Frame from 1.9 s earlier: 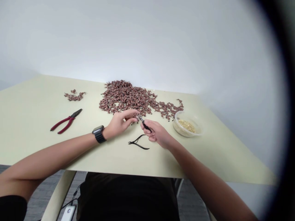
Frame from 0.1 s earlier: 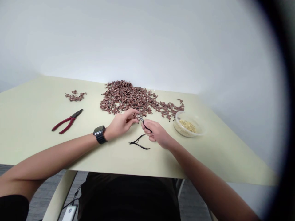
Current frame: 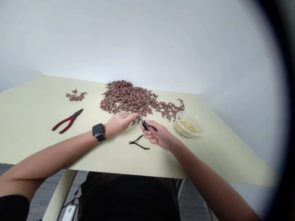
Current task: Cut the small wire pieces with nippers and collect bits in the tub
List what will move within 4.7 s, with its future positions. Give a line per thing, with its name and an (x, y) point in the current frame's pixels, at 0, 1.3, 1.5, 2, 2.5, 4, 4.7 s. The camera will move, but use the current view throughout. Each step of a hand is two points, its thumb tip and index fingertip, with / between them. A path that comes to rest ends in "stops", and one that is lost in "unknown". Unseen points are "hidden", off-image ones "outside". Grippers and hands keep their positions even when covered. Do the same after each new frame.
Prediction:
left hand: (134, 120)/(138, 116) (133, 120)/(139, 116) (135, 119)/(139, 113) (138, 119)/(140, 114) (139, 120)/(138, 113) (140, 119)/(139, 114) (134, 121)/(140, 117)

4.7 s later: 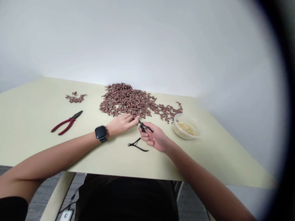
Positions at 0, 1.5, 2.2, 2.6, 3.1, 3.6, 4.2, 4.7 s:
black-handled small pliers: (144, 126) (145, 120) (146, 123) (147, 125) (147, 124) (147, 125) (145, 124) (151, 120)
left hand: (133, 123)/(139, 119) (135, 121)/(138, 114) (137, 122)/(139, 115) (137, 122)/(139, 115) (138, 121)/(139, 118) (136, 119)/(140, 118) (138, 121)/(138, 115) (106, 101)/(107, 97)
right hand: (143, 122)/(141, 131) (146, 122)/(147, 128) (143, 126)/(147, 130) (146, 121)/(146, 129) (145, 128)/(147, 126) (145, 127)/(146, 126) (143, 125)/(144, 129) (148, 122)/(151, 125)

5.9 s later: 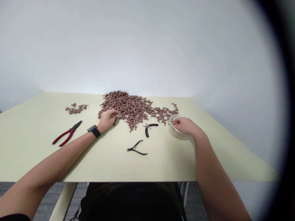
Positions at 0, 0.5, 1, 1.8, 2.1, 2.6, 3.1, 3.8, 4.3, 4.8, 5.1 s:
reddish-brown beaded wire piece: (117, 117) (117, 115) (118, 113) hidden hidden (134, 129) (137, 129) stops
left hand: (118, 115)/(120, 113) (116, 112)/(117, 110) (121, 114)/(120, 108) (140, 135)/(142, 135) (140, 136)/(141, 136) (139, 131)/(138, 121) (139, 130)/(138, 136) (139, 133)/(138, 136) (139, 133)/(137, 139) (136, 130)/(136, 135) (140, 134)/(136, 134)
right hand: (175, 124)/(176, 126) (175, 124)/(174, 125) (172, 112)/(172, 113) (141, 135)/(142, 138) (140, 136)/(141, 138) (142, 129)/(143, 131) (141, 131)/(141, 132) (141, 133)/(141, 133) (139, 131)/(141, 130) (174, 112)/(173, 114) (177, 128)/(178, 127)

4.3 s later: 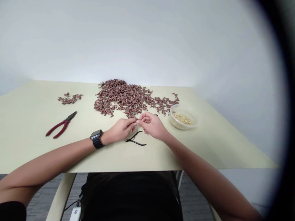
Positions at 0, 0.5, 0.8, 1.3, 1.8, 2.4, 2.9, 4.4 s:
left hand: (137, 124)/(135, 130) (135, 121)/(135, 126) (138, 125)/(134, 125) (139, 129)/(136, 127) (139, 124)/(137, 124) (139, 125)/(136, 125) (136, 120)/(134, 122) (135, 120)/(134, 122)
right hand: (137, 122)/(140, 121) (175, 102)/(174, 104) (177, 118)/(177, 118) (176, 115)/(177, 115) (149, 116)/(150, 118) (144, 119)/(145, 121) (141, 121)/(141, 122) (141, 119)/(143, 120)

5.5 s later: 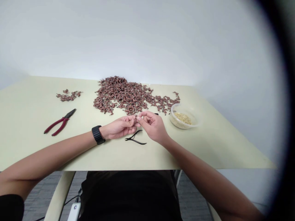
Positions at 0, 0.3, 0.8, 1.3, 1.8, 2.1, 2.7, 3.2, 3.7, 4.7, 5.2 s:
black-handled small pliers: (155, 114) (155, 114) (155, 114) (155, 114) (148, 117) (152, 110) (141, 115) (141, 114) (142, 114) (141, 118) (142, 116)
left hand: (136, 122)/(137, 123) (137, 121)/(136, 123) (137, 117)/(137, 119) (135, 117)/(136, 120) (133, 114)/(132, 120) (132, 112)/(133, 117) (135, 114)/(136, 118) (136, 116)/(138, 119) (136, 116)/(137, 120) (138, 121)/(139, 125) (137, 117)/(138, 121)
right hand: (139, 119)/(139, 119) (137, 119)/(138, 121) (138, 119)/(135, 116) (139, 124)/(135, 114) (147, 123)/(152, 124) (155, 109)/(157, 112) (148, 110)/(147, 114) (148, 110)/(145, 111) (138, 121)/(144, 111) (138, 124)/(142, 116) (140, 119)/(144, 117)

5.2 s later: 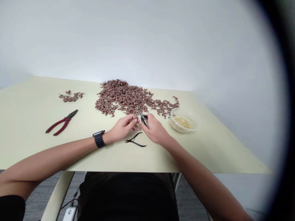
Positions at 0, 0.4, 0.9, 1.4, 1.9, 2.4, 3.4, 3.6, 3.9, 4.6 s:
left hand: (138, 120)/(139, 124) (134, 115)/(133, 120) (134, 116)/(132, 121) (134, 116)/(133, 122) (133, 116)/(134, 119) (135, 118)/(133, 117) (134, 115)/(135, 116) (134, 114)/(136, 117) (134, 115)/(135, 117) (134, 116)/(134, 114)
right hand: (141, 122)/(144, 119) (143, 121)/(144, 117) (142, 125)/(141, 119) (142, 125)/(141, 119) (142, 124)/(142, 120) (140, 122)/(142, 126) (143, 123)/(143, 119) (143, 123)/(143, 120) (143, 123)/(143, 120) (143, 120)/(144, 124)

